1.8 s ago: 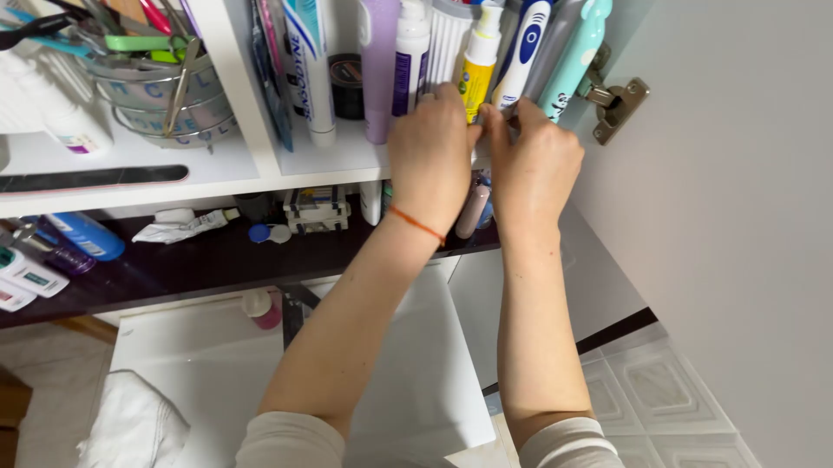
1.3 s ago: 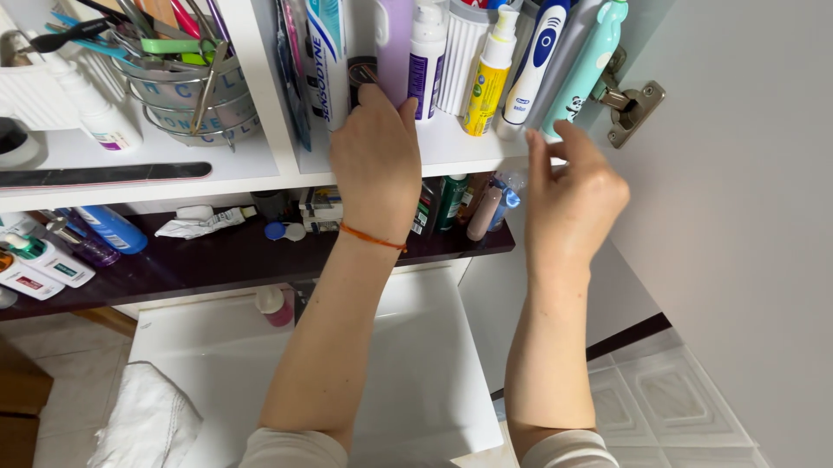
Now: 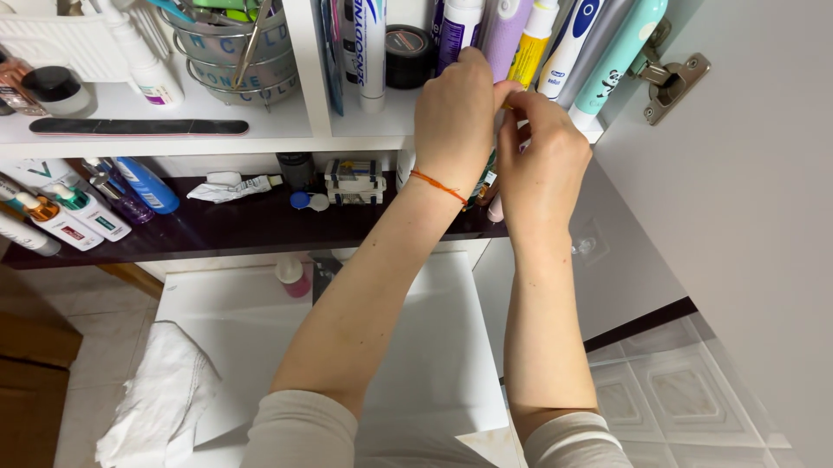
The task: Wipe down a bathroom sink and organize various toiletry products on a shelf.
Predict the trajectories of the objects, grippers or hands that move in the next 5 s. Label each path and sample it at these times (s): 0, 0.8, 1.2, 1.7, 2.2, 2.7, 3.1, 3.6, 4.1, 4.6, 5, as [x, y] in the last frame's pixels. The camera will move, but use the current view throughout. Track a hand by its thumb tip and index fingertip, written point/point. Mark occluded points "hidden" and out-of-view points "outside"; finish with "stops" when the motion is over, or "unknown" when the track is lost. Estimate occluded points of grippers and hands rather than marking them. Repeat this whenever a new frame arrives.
lilac electric toothbrush: [505, 36] [500, 79] stops
Sensodyne toothpaste tube: [367, 45] [462, 42] [498, 51] [450, 81] stops
blue and white contact lens case: [310, 202] [310, 202] [310, 202] [325, 192] [308, 222] [390, 125] [374, 118] stops
crumpled white ointment tube: [234, 189] [234, 189] [234, 189] [234, 189] [234, 189] [234, 189] [234, 189] [204, 181] [218, 206] [352, 257] [520, 400]
glossy dark cabinet door: [638, 325] [638, 325] [638, 325] [638, 325] [638, 325] [638, 325] [638, 325] [638, 325] [638, 325] [638, 325] [613, 308]
left hand: [518, 84]/[479, 85] [471, 81]/[433, 83] [511, 82]/[470, 72] [329, 209]/[320, 190] [320, 226]/[307, 222] [399, 135]/[387, 129] [359, 183]/[359, 160] [235, 196]/[220, 170] [268, 211]/[244, 185] [348, 266]/[342, 248] [497, 407]/[502, 393]
right hand: [509, 112]/[515, 99] [510, 128]/[520, 121] [510, 121]/[518, 112] [365, 219]/[363, 192] [335, 234]/[333, 212] [426, 140]/[429, 120] [395, 162]/[411, 142] [261, 201]/[236, 169] [260, 221]/[244, 189] [557, 366]/[558, 364] [559, 348]/[547, 347]

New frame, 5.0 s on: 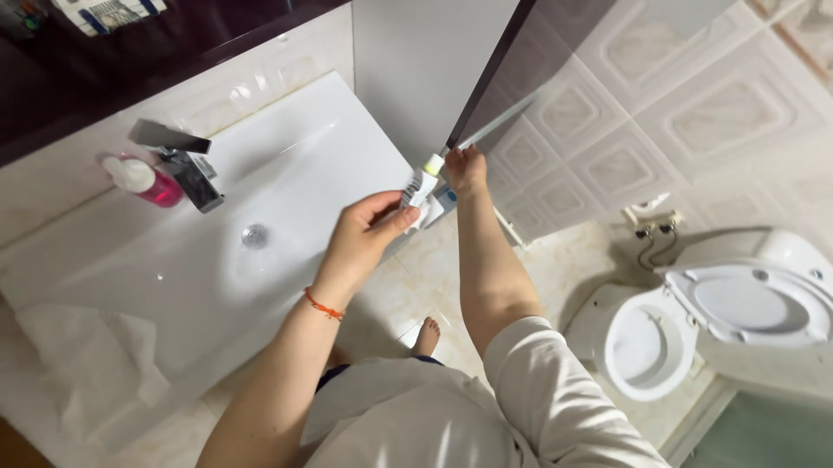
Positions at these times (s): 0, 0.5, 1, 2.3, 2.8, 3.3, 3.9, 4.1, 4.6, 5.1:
crumpled white ointment tube: [420, 189] [470, 167] [481, 66] hidden hidden hidden hidden hidden hidden hidden
glossy dark cabinet door: [501, 65] [552, 58] [631, 71] outside outside outside outside outside outside [62, 270]
left hand: [411, 213]/[412, 199] [474, 189]/[472, 177] [481, 95]/[477, 70] outside outside outside outside [738, 55]/outside [640, 199]/[651, 123] [261, 316]/[174, 300]
right hand: [473, 142]/[462, 147] [486, 168]/[478, 176] [527, 214]/[515, 224] unknown

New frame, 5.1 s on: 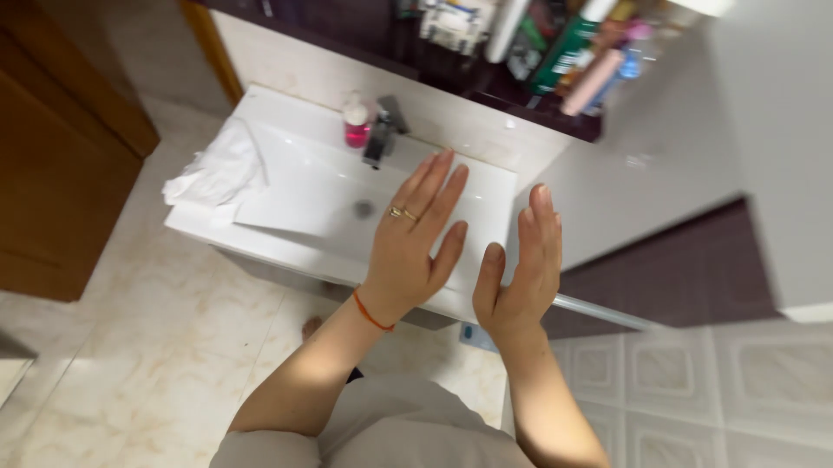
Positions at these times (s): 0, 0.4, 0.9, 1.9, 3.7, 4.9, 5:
white cleaning cloth: [217, 175] [217, 175] [146, 94] outside outside stops
orange-collared dropper bottle: hidden hidden outside outside hidden [335, 180] [335, 180]
left hand: [463, 223]/[465, 171] [273, 165]/[269, 142] [151, 115]/[137, 102] outside outside outside outside
right hand: [501, 241]/[528, 208] [327, 113]/[324, 74] [255, 33]/outside [227, 2]/outside outside outside [327, 5]/outside

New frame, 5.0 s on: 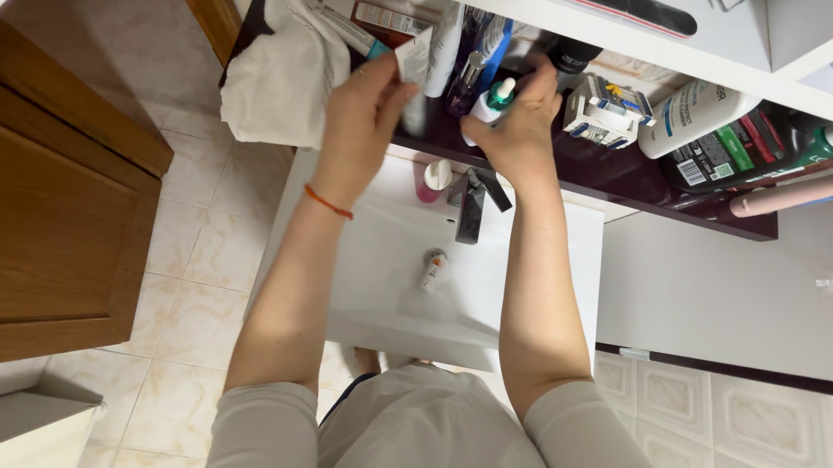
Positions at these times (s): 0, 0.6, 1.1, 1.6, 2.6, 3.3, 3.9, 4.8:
white cleaning cloth: [280, 81] [280, 81] [280, 81] [280, 81] [280, 81] [280, 81] [280, 81] [230, 154]
slim white tube: [414, 72] [484, 75] [472, 97] stops
Garnier tube with teal cap: [354, 35] [354, 35] [384, 57] [424, 76] [430, 44] [428, 61] [440, 85] [440, 85]
orange carton: [391, 22] [391, 22] [391, 22] [387, 22] [380, 21] [368, 1] [306, 207] [413, 215]
left hand: [414, 87]/[408, 67] [475, 104]/[470, 72] [347, 32]/[355, 26] [411, 48]/[416, 48] [361, 15]/outside outside [249, 235]/[241, 196] [267, 181]/[237, 164]
right hand: [470, 124]/[532, 57] [473, 148]/[557, 66] [469, 140]/[547, 74] [417, 127]/[446, 89] [408, 75]/[428, 100] [404, 90]/[426, 113] [376, 238]/[413, 142] [387, 235]/[409, 214]

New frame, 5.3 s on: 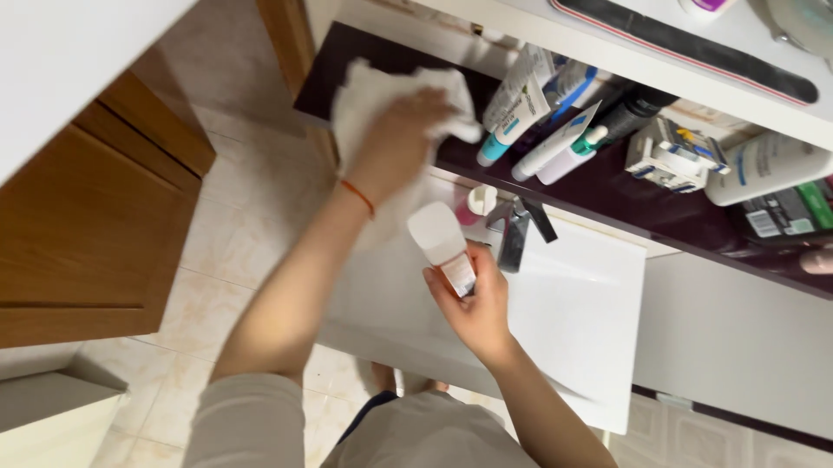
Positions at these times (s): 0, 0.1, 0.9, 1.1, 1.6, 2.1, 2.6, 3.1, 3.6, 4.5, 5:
white cleaning cloth: [384, 124] [354, 115] [301, 213] [307, 277] [298, 292] [320, 276] [532, 292] [525, 299] [535, 304] stops
slim white tube: [553, 143] [553, 143] [553, 143] [553, 143] [553, 143] [553, 143] [553, 143] [553, 143] [553, 143] [340, 47] [351, 49]
Garnier tube with teal cap: [514, 122] [514, 122] [514, 122] [514, 122] [514, 122] [514, 122] [494, 119] [386, 33] [391, 40] stops
orange carton: [449, 260] [447, 262] [377, 64] [361, 30] [358, 31] [351, 32] stops
left hand: [420, 134]/[440, 104] [408, 101]/[425, 74] [270, 186]/[273, 180] [283, 246]/[287, 231] [277, 264]/[283, 250] [289, 244]/[294, 227] [486, 157]/[471, 118] [398, 53]/[376, 50] [470, 143]/[459, 120] [364, 66]/[334, 63] [398, 80]/[326, 39]
right hand: [430, 273]/[455, 250] [427, 276]/[451, 250] [372, 86]/[392, 46] [356, 46]/[369, 9] [341, 64]/[368, 21] [324, 118]/[365, 82] [571, 253]/[553, 255] [541, 237]/[538, 264] [551, 238]/[547, 267] [533, 244]/[538, 274] [536, 244]/[542, 276]

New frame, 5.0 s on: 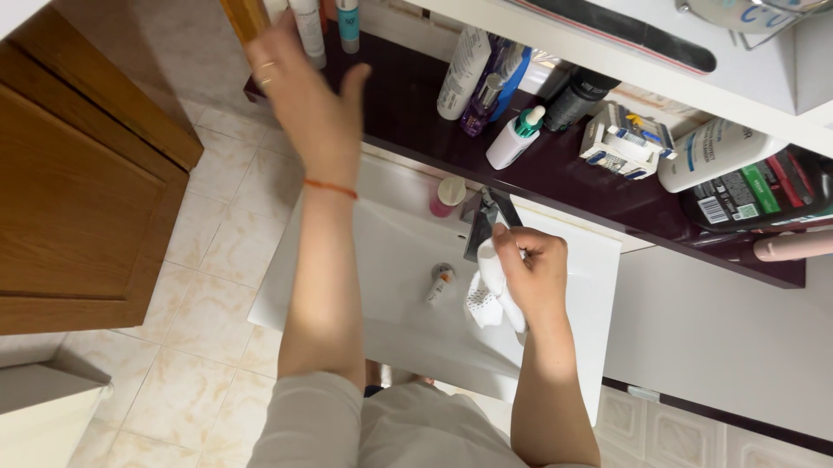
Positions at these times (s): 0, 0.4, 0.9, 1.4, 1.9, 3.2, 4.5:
white cleaning cloth: [493, 287] [502, 289] [496, 288] [490, 291] [494, 293] [504, 296] [512, 301]
green-collared dropper bottle: [514, 139] [514, 139] [514, 139] [514, 139] [514, 139] [440, 101] [342, 57]
white Vichy tube: [462, 73] [466, 64] [452, 52] [384, 29] [385, 37] stops
purple bottle with silver cap: [482, 105] [482, 105] [482, 105] [482, 105] [460, 102] [290, 62] [290, 62]
blue tube: [510, 78] [510, 78] [510, 78] [510, 78] [510, 78] [510, 78] [440, 51]
left hand: [359, 63]/[279, 19] [462, 123]/[456, 53] [453, 90]/[436, 46] [399, 70]/[374, 43] [470, 125]/[455, 86] [447, 128]/[423, 95] [446, 84]/[420, 51]
right hand: [498, 228]/[505, 259] [508, 228]/[517, 261] [498, 228]/[503, 258] [490, 231]/[499, 261] [495, 233]/[503, 263] [508, 235]/[516, 267] [514, 240]/[523, 272]

